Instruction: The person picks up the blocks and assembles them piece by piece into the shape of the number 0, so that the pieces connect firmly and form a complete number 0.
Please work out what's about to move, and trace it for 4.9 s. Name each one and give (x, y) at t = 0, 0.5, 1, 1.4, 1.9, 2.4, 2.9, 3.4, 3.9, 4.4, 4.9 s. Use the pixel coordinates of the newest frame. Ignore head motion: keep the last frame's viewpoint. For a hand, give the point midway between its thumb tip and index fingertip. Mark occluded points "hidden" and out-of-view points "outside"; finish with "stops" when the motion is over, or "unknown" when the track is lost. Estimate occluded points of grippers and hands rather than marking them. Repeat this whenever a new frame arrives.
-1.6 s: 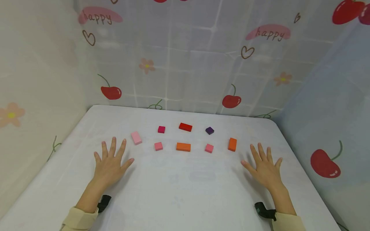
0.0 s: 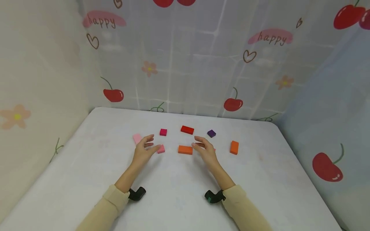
orange rectangular block: (185, 150) (185, 150) (185, 150) (185, 150) (186, 149) (186, 149) (185, 151) (187, 170) (185, 183) stops
left hand: (159, 141) (161, 145) (163, 147) (162, 148) (161, 150) (162, 151) (162, 151) (162, 151) (162, 151) (162, 151) (163, 155)
right hand: (195, 141) (193, 145) (192, 148) (192, 148) (191, 149) (191, 150) (191, 153) (193, 171) (192, 183) stops

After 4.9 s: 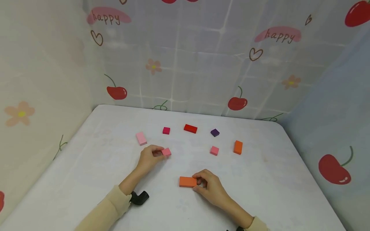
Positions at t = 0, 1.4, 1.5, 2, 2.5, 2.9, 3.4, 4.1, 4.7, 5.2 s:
pink square block: (166, 153) (174, 175) stops
left hand: (166, 154) (174, 177) stops
right hand: (195, 183) (194, 183) (194, 183) (194, 183) (194, 183) (194, 181) (215, 155) (219, 150) stops

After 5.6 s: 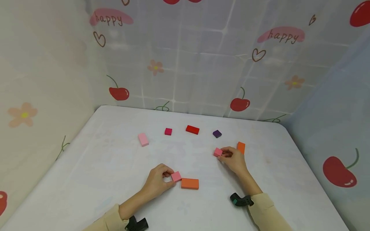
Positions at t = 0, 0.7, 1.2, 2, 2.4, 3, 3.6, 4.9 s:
pink square block: (218, 153) (212, 168) (206, 175) (204, 177) stops
right hand: (221, 154) (216, 170) (210, 177) (207, 181) (207, 181) (207, 181) (209, 179) (245, 146)

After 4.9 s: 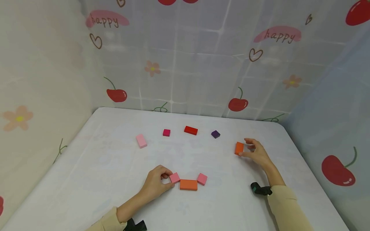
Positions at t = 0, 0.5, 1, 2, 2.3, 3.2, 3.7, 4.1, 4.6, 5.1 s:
orange rectangular block: (239, 149) (239, 149) (239, 148) (231, 150) (220, 154) (205, 164) stops
right hand: (243, 146) (242, 148) (242, 148) (234, 149) (222, 154) (207, 165) (207, 165) (207, 166) (206, 165) (208, 162)

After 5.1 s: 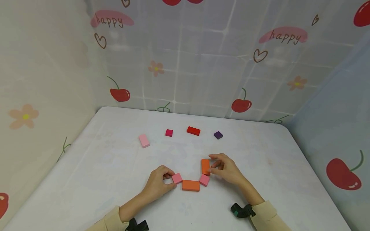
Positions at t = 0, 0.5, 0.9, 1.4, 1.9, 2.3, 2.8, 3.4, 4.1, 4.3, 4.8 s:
left hand: (177, 181) (177, 181) (177, 181) (177, 181) (177, 181) (177, 181) (177, 181) (157, 151) (143, 138) stops
right hand: (210, 163) (211, 166) (209, 171) stops

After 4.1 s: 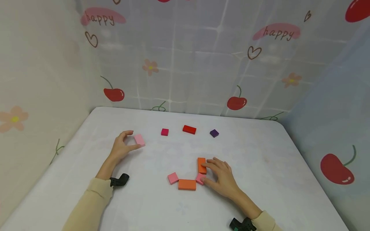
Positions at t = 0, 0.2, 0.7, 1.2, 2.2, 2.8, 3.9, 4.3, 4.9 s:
light pink rectangular block: (139, 140) (139, 140) (140, 140) (138, 139) (165, 150) (172, 161) (172, 164) stops
left hand: (139, 138) (138, 139) (138, 141) (137, 140) (164, 150) (172, 161) stops

